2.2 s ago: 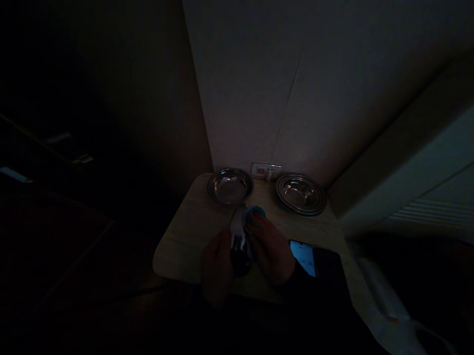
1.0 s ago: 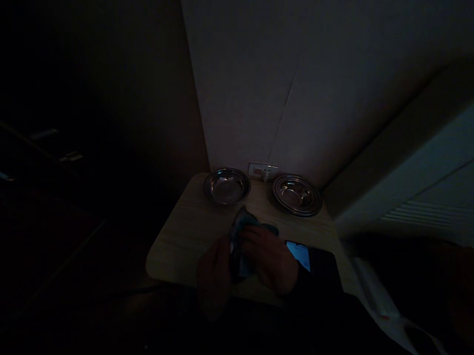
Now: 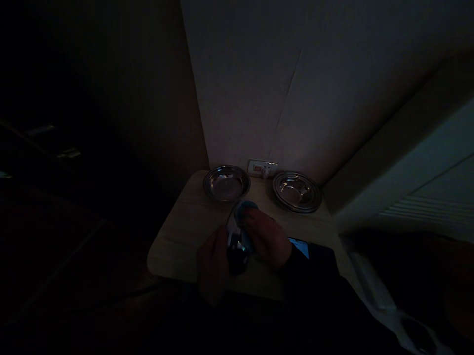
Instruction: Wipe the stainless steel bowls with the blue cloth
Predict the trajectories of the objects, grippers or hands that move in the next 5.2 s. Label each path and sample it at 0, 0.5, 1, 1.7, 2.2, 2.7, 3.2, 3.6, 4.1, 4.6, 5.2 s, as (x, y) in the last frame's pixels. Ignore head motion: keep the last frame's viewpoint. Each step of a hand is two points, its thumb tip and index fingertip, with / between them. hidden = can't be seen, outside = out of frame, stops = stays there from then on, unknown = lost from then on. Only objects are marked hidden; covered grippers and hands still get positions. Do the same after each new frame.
blue cloth: (245, 221) (265, 239) (242, 236) (246, 233) (246, 234) (249, 221) (259, 232) (249, 239) (252, 219) (253, 226) (248, 233)
left hand: (223, 230)/(231, 247) (215, 232)/(218, 234) (219, 230)/(222, 228) (226, 229)/(231, 230) (227, 232)/(231, 232) (228, 234)/(230, 234) (216, 238)/(217, 235) (225, 239)/(225, 233) (238, 245)/(241, 239) (242, 247)/(245, 241) (244, 247)/(245, 241)
right hand: (247, 233)/(237, 226) (273, 219)/(266, 211) (244, 243)/(234, 232) (246, 241)/(235, 232) (248, 242)/(238, 230) (249, 236)/(239, 226) (261, 220)/(253, 210) (252, 251)/(242, 237) (251, 237)/(241, 227) stops

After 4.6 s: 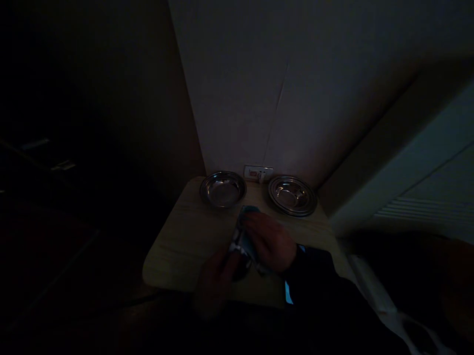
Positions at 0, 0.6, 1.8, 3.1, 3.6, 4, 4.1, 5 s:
stainless steel bowl: (239, 248) (236, 253) (229, 247) (228, 254) (227, 254) (230, 251) (229, 249) (218, 241)
blue cloth: (247, 235) (243, 241) (251, 246) (237, 235) (233, 242) (235, 239) (243, 234) (232, 233)
left hand: (237, 256)/(241, 249) (239, 256)/(242, 249) (217, 252)/(222, 248) (222, 251)/(226, 253) (224, 248)/(231, 248) (223, 249)/(230, 253) (219, 248)/(225, 250) (212, 239)/(217, 247)
right hand: (247, 245)/(235, 237) (246, 245)/(234, 234) (256, 227)/(247, 219) (242, 235)/(231, 228) (235, 241)/(223, 235) (234, 233)/(223, 227) (242, 215)/(234, 212) (233, 245)/(222, 236)

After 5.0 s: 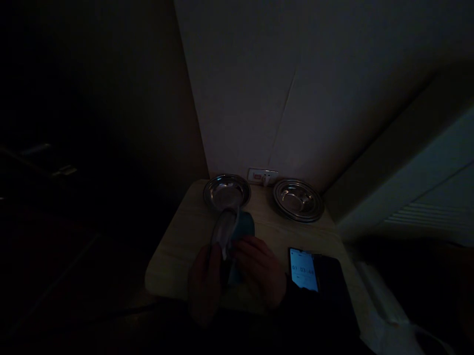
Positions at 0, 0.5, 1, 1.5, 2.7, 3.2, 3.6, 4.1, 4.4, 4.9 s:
stainless steel bowl: (225, 244) (223, 245) (232, 247) (242, 248) (247, 254) (243, 253) (239, 252) (236, 244) (231, 245) (239, 246)
blue cloth: (241, 237) (239, 241) (243, 226) (256, 249) (260, 243) (264, 245) (265, 250) (249, 246) (247, 242) (251, 240)
left hand: (219, 242)/(225, 250) (218, 239)/(223, 248) (220, 242)/(226, 250) (232, 249)/(237, 255) (240, 259)/(244, 266) (227, 257)/(229, 260) (221, 262)/(218, 251) (230, 250)/(232, 251) (224, 249)/(228, 250) (230, 254)/(234, 252)
right hand: (242, 249)/(230, 239) (241, 252)/(231, 243) (247, 248)/(237, 239) (258, 242)/(246, 236) (262, 229)/(250, 226) (261, 217)/(255, 215) (271, 228)/(264, 221) (251, 258)/(241, 248) (251, 247)/(240, 239) (251, 242)/(241, 236)

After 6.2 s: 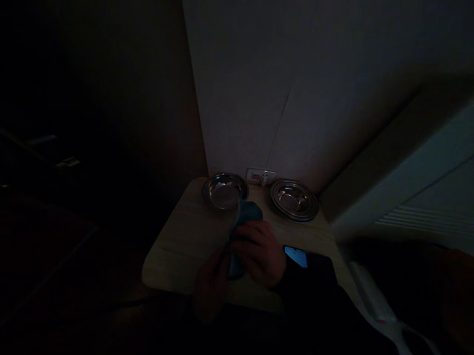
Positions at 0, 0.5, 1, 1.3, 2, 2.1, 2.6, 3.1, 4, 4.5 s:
blue cloth: (245, 227) (255, 242) (255, 248) (254, 248) (247, 241) (245, 237) (247, 237) (249, 237) (252, 239) (253, 235)
left hand: (228, 251)/(231, 248) (219, 256)/(217, 252) (221, 247)/(224, 244) (223, 242)/(225, 243) (217, 241)/(223, 247) (217, 242)/(223, 246) (221, 243)/(228, 248) (221, 242)/(226, 248) (227, 245)/(233, 249) (230, 250)/(235, 254)
right hand: (238, 241)/(227, 236) (260, 224)/(252, 219) (260, 236)/(251, 229) (260, 238)/(252, 231) (251, 248)/(241, 237) (245, 253)/(235, 243) (248, 241)/(239, 232) (250, 239)/(241, 231) (256, 240)/(248, 231) (253, 248)/(244, 239)

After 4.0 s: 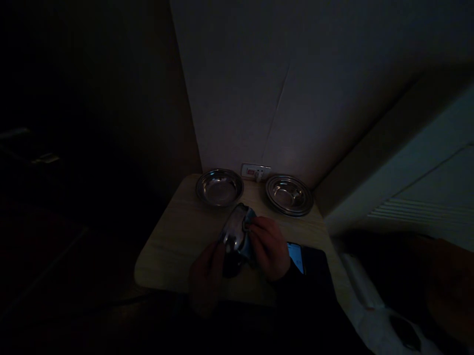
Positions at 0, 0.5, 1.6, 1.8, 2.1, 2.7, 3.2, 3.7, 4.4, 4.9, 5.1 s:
blue cloth: (248, 237) (249, 232) (251, 230) (250, 239) (251, 240) (247, 233) (245, 229) (248, 236) (249, 235) (247, 233) (259, 239)
left hand: (223, 243)/(229, 246) (225, 248)/(231, 251) (231, 249)/(237, 250) (231, 248)/(237, 252) (230, 248)/(236, 252) (230, 249)/(236, 253) (229, 248)/(235, 248) (229, 251)/(237, 254) (230, 252)/(236, 254) (223, 250)/(230, 253) (223, 253)/(227, 255)
right hand: (252, 237)/(244, 228) (249, 245)/(240, 237) (249, 252)/(239, 245) (254, 245)/(244, 239) (253, 242)/(243, 234) (249, 240)/(238, 233) (243, 243)/(232, 234) (249, 230)/(238, 223) (249, 227)/(239, 222) (249, 217)/(239, 216) (258, 214)/(251, 214)

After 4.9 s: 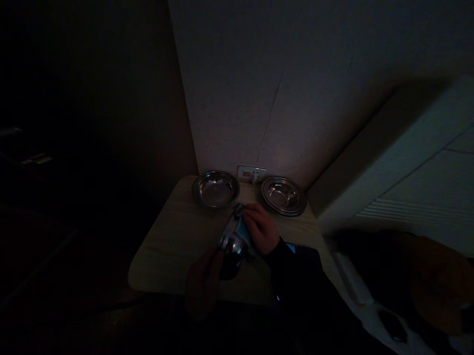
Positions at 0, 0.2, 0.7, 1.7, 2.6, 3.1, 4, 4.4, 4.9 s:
blue cloth: (244, 232) (256, 238) (254, 245) (245, 229) (245, 228) (242, 230) (252, 242) (249, 245) (248, 246)
left hand: (221, 250)/(227, 252) (221, 252)/(225, 254) (213, 257)/(221, 246) (227, 244)/(234, 250) (228, 243)/(235, 252) (226, 243)/(232, 251) (218, 249)/(223, 253) (211, 250)/(212, 246) (217, 242)/(220, 243)
right hand: (246, 217)/(237, 216) (255, 214)/(248, 214) (255, 226)/(248, 221) (244, 245)/(234, 238) (244, 247)/(235, 241) (241, 252)/(231, 244) (254, 222)/(248, 218) (255, 228)/(248, 223) (254, 230)/(247, 224)

